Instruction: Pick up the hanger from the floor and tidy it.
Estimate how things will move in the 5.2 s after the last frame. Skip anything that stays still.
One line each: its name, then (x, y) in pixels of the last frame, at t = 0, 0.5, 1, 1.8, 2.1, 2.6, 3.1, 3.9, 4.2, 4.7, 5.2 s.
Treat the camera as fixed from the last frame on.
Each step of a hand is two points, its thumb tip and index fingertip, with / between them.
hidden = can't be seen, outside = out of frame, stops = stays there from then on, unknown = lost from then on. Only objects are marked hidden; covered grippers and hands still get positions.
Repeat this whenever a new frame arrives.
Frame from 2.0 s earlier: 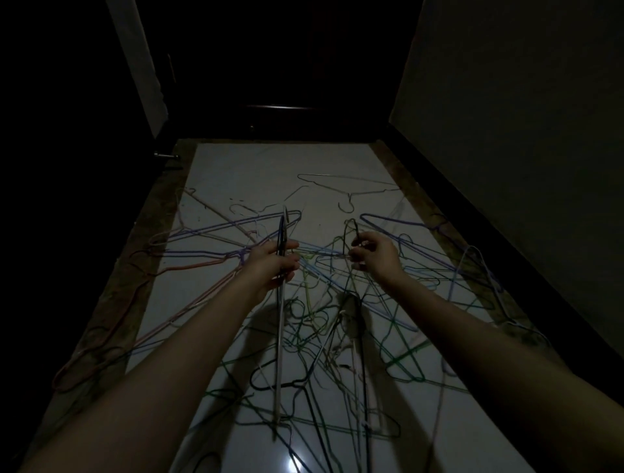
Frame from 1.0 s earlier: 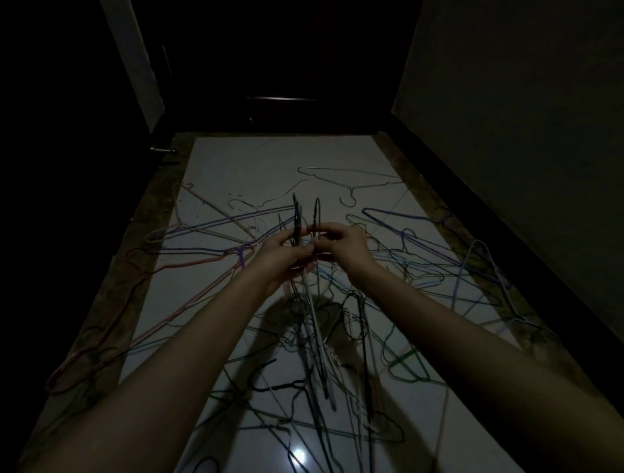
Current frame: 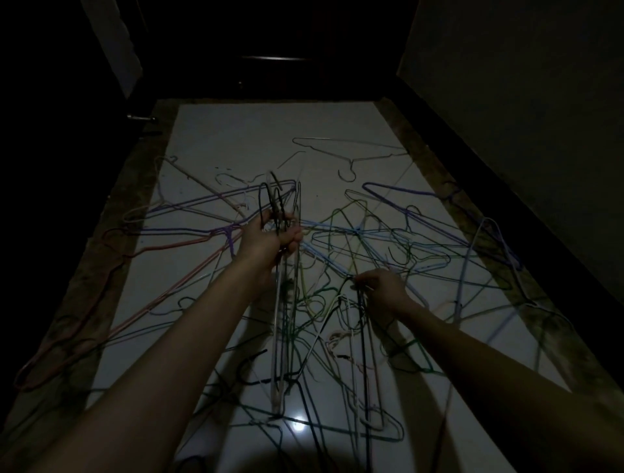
bunch of wire hangers: (284, 288) (264, 291) (278, 287) (276, 290) (275, 294) (276, 296) (279, 297) (298, 325) (315, 328) (332, 327) (366, 307)
black wire hanger: (375, 317) (387, 280) (388, 247) (385, 247) (388, 254) (391, 245) (413, 257) (405, 240) (409, 236) (429, 245) (487, 231)
light blue wire hanger: (336, 242) (338, 251) (356, 235) (358, 227) (366, 254) (373, 251) (401, 270) (376, 242) (381, 241) (399, 254) (476, 222)
left hand: (297, 230)/(294, 218) (276, 228)/(276, 216) (281, 223)/(283, 209) (278, 227)/(277, 212) (281, 232)/(279, 218) (282, 232)/(281, 218) (284, 234)/(283, 218) (321, 272)/(316, 255) (332, 271)/(326, 256) (338, 265)/(333, 260) (365, 257)/(362, 242)
right hand: (375, 293)/(359, 284) (375, 240)/(363, 238) (385, 194)/(373, 188) (387, 197)/(373, 193) (391, 203)/(382, 205) (404, 202)/(400, 203) (436, 218)/(428, 217) (424, 181)/(420, 177) (418, 181)/(411, 179) (433, 193)/(427, 189) (486, 156)/(473, 156)

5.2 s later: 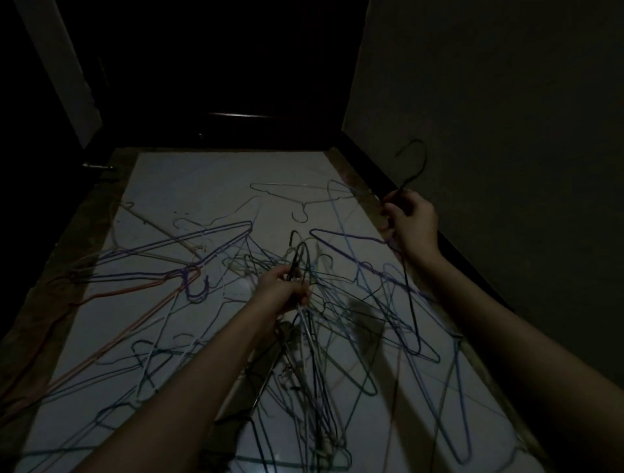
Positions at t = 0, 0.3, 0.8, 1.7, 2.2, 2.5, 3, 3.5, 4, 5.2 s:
bunch of wire hangers: (309, 336) (278, 330) (164, 306) (153, 313) (144, 288) (192, 304) (248, 322) (230, 325) (244, 314) (235, 290)
black wire hanger: (400, 263) (397, 266) (305, 273) (316, 296) (304, 303) (305, 294) (264, 315) hidden hidden hidden
light blue wire hanger: (366, 258) (363, 264) (294, 290) (308, 312) (300, 318) (298, 310) (277, 347) hidden hidden hidden
thin dark wire hanger: hidden hidden hidden hidden hidden hidden hidden hidden (313, 342) (305, 272)
left hand: (307, 291)/(304, 278) (273, 276)/(277, 271) (191, 239)/(202, 238) (164, 257)/(174, 256) (152, 230)/(164, 230) (189, 241)/(188, 232) (250, 266)/(253, 241) (237, 272)/(239, 261) (251, 271)/(256, 261) (239, 245)/(239, 227)
right hand: (392, 205)/(384, 205) (386, 206)/(378, 206) (291, 220)/(284, 222) (303, 243)/(296, 246) (288, 251)/(281, 255) (287, 238)/(281, 235) (253, 250)/(248, 245) (306, 309)/(304, 306) (325, 325)/(317, 315) (313, 205)/(310, 201)

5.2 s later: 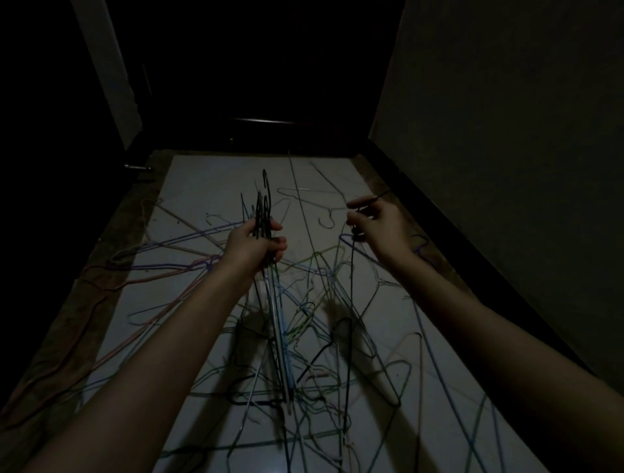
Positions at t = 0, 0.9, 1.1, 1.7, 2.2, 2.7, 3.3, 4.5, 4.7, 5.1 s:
bunch of wire hangers: (273, 293) (275, 318) (257, 323) (236, 335) (190, 328) (197, 327) (178, 337) (190, 349) (209, 341) (238, 331)
thin dark wire hanger: (341, 278) (288, 318) hidden hidden hidden hidden hidden hidden hidden hidden
white wire hanger: hidden hidden hidden (319, 406) (330, 360) (335, 360) (290, 380) (300, 376) (292, 350) (276, 312)
left hand: (278, 248)/(280, 231) (282, 266)/(281, 245) (267, 269)/(266, 257) (246, 283)/(249, 277) (221, 275)/(226, 270) (222, 270)/(226, 264) (207, 273)/(213, 267) (206, 286)/(210, 278) (223, 282)/(226, 270) (254, 272)/(257, 256)
right hand: (352, 212)/(349, 208) (281, 258)/(273, 254) (294, 277)/(290, 274) (301, 374)/(309, 370) (328, 316)/(329, 320) (337, 319)/(335, 314) (286, 345)/(276, 348) (292, 355)/(295, 332) (293, 306)/(300, 284) (275, 265)/(278, 237)

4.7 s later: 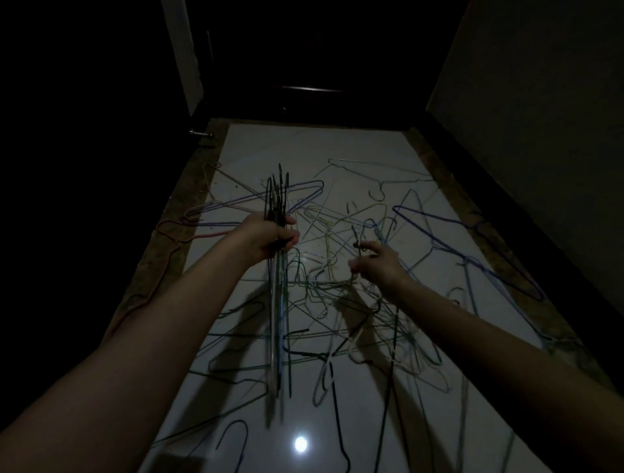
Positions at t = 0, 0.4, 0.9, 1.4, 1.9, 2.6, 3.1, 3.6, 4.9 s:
bunch of wire hangers: (277, 288) (304, 281) (300, 278) (295, 280) (304, 283) (291, 283) (258, 284) (245, 286) (289, 288)
white wire hanger: (346, 307) (338, 268) (398, 277) (422, 295) (417, 290) (301, 286) hidden hidden hidden
green wire hanger: hidden hidden hidden hidden hidden hidden (313, 309) (308, 299) (326, 269)
left hand: (291, 237)/(294, 226) (321, 229)/(323, 214) (315, 230)/(318, 216) (314, 231)/(318, 218) (318, 234)/(321, 221) (300, 234)/(300, 219) (269, 238)/(270, 227) (257, 240)/(258, 229) (314, 234)/(317, 218)
right hand: (350, 267)/(356, 248) (340, 224)/(342, 199) (405, 228)/(409, 210) (429, 251)/(432, 242) (415, 245)/(416, 224) (299, 240)/(295, 231) (312, 295)/(314, 288) (307, 266)/(308, 272) (336, 220)/(325, 219)

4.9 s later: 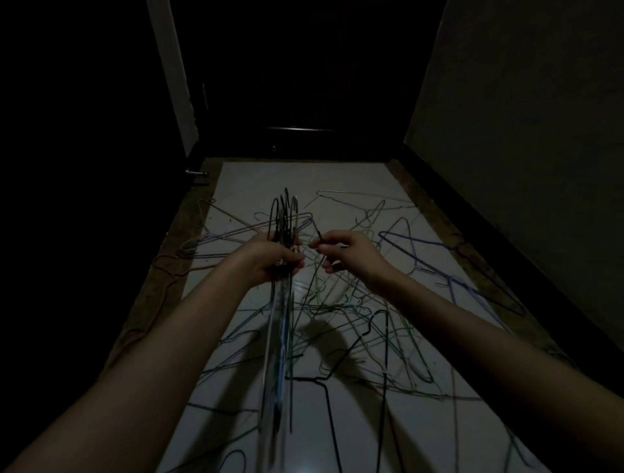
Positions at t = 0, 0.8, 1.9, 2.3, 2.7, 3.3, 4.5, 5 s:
bunch of wire hangers: (281, 312) (318, 310) (339, 323) (331, 323) (330, 314) (312, 307) (334, 301) (307, 303)
green wire hanger: (314, 293) (334, 310) hidden hidden hidden hidden hidden hidden
green wire hanger: (420, 356) (420, 356) (420, 356) (420, 358) (419, 346) (404, 329) (353, 312) hidden
left hand: (302, 261)/(304, 246) (334, 264)/(332, 244) (356, 276)/(356, 263) (350, 277)/(349, 263) (354, 265)/(358, 251) (321, 257)/(326, 246) (332, 260)/(334, 234) (312, 263)/(312, 242)
right hand: (321, 247)/(312, 246) (332, 248)/(333, 243) (418, 332)/(422, 324) (420, 326)/(415, 324) (425, 312)/(420, 317) (409, 291)/(403, 293) (338, 257)/(333, 246) (357, 314)/(355, 308)

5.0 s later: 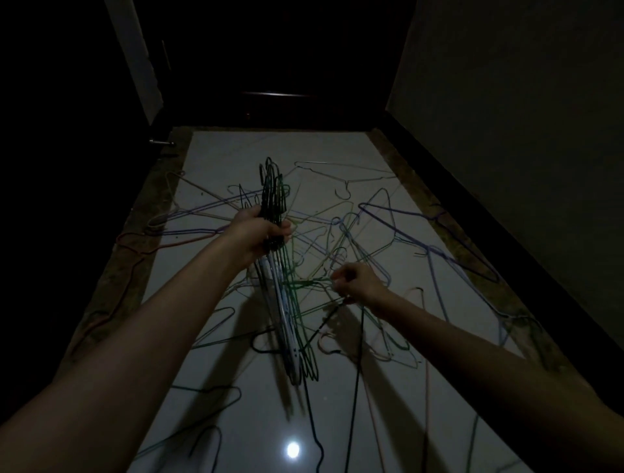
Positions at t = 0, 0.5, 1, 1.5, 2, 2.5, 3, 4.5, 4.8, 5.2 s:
bunch of wire hangers: (280, 278) (259, 292) (267, 291) (276, 283) (270, 279) (265, 279) (267, 282) (239, 321) (236, 328) (220, 328)
pale wire hanger: hidden (353, 329) (362, 344) (374, 334) (380, 312) (408, 295) (402, 312) (389, 317) (385, 324) (384, 323)
left hand: (284, 235)/(284, 214) (269, 249)/(275, 230) (277, 247)/(282, 227) (285, 238)/(291, 217) (277, 233)/(285, 211) (273, 234)/(280, 212) (275, 236)/(283, 214) (278, 290)/(269, 273) (288, 316)/(285, 302) (264, 321)/(264, 309)
right hand: (334, 287)/(332, 281) (349, 309)/(362, 292) (362, 314)/(354, 314) (362, 284)/(356, 288) (369, 249)/(361, 258) (409, 232)/(404, 244) (395, 256)/(391, 266) (391, 267)/(383, 273) (390, 272)/(384, 282) (397, 269)/(389, 277)

